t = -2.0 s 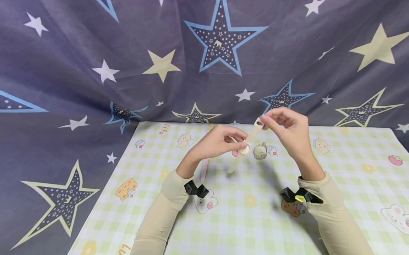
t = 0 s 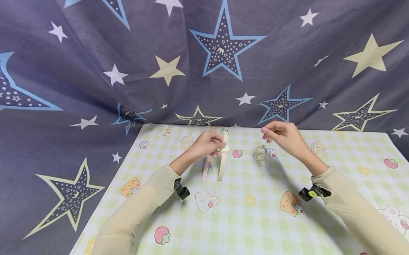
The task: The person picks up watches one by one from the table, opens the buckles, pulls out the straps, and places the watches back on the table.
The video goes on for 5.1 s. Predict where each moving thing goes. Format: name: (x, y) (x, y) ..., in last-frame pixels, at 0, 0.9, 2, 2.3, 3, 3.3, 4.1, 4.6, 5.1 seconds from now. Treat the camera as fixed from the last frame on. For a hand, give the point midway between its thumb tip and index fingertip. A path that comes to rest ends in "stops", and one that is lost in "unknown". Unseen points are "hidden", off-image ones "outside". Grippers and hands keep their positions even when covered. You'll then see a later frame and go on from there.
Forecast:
left hand: (220, 143) (217, 147) (216, 147) (213, 150) (213, 150) (213, 149) (218, 144) (219, 142) (224, 141)
right hand: (256, 132) (251, 140) (251, 143) (254, 145) (258, 149) (258, 150) (258, 152) (258, 152) (256, 148)

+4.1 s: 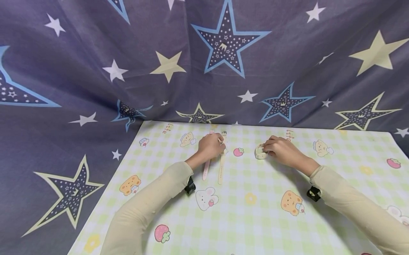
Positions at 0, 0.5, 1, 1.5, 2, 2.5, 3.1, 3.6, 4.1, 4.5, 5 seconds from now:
beige watch with an angular bezel: (260, 152) (259, 152) (257, 149) (253, 135) (255, 120) (256, 117) (251, 117) (248, 120) (245, 126) (243, 127) (247, 127)
left hand: (219, 142) (220, 141) (225, 139) (234, 135) (243, 123) (243, 120) (238, 119) (238, 123) (236, 125) (235, 121) (238, 120)
right hand: (260, 151) (259, 151) (258, 146) (255, 134) (255, 120) (256, 117) (253, 118) (251, 120) (248, 123) (246, 128) (252, 122)

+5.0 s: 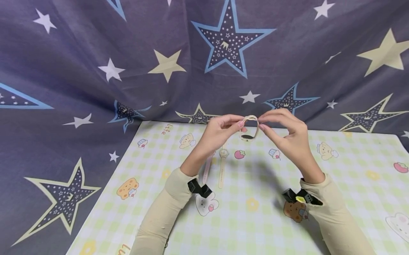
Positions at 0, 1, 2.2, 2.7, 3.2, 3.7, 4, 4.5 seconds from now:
left hand: (239, 122) (245, 126) (244, 129) stops
right hand: (254, 124) (251, 126) (249, 128) stops

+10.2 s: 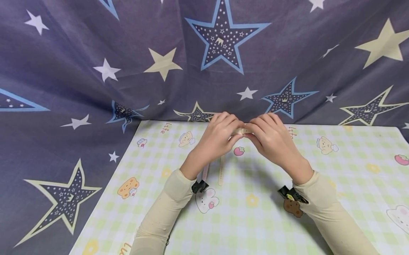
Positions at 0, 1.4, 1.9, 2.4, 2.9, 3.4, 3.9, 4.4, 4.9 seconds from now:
right hand: (239, 130) (249, 124) stops

